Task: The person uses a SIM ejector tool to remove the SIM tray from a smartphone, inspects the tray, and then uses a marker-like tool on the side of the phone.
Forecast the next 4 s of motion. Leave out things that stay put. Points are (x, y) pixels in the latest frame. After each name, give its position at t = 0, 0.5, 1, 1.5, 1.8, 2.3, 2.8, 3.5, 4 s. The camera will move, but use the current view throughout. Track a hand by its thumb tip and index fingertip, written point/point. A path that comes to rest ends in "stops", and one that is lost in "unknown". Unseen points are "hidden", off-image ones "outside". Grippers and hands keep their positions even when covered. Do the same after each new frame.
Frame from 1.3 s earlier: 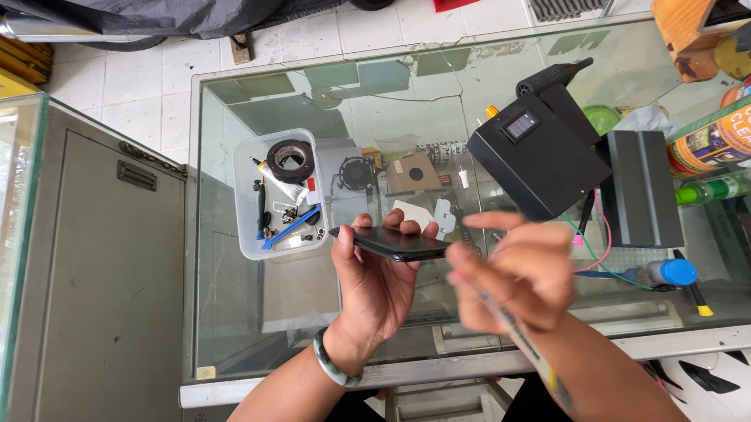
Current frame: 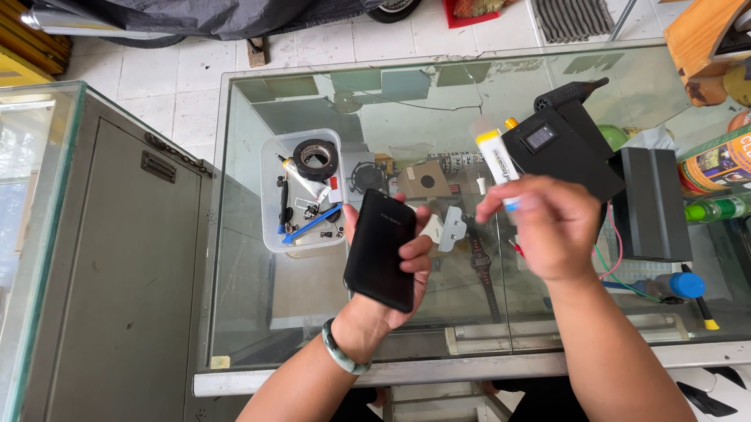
black smartphone: (383, 250) (387, 235) (399, 230) (399, 228) (398, 218) (395, 233) (398, 235) (395, 236) (389, 235)
white and yellow glue tube: (499, 164) (467, 220) (471, 260) (457, 253) (448, 242) (440, 254) (453, 273) (449, 271) (432, 266)
left hand: (347, 207)/(399, 198) (327, 206)/(372, 204) (342, 221)/(358, 210) (363, 225)/(352, 212) (348, 220)/(359, 205) (378, 217)/(373, 207) (371, 225)/(359, 215) (363, 224)/(357, 213) (358, 225)/(348, 214)
right hand: (522, 199)/(494, 194) (461, 232)/(447, 199) (478, 290)/(460, 218) (461, 264)/(467, 248) (453, 252)/(458, 244) (445, 265)/(451, 253) (427, 286)/(436, 269) (440, 283)/(443, 266) (435, 278)/(438, 264)

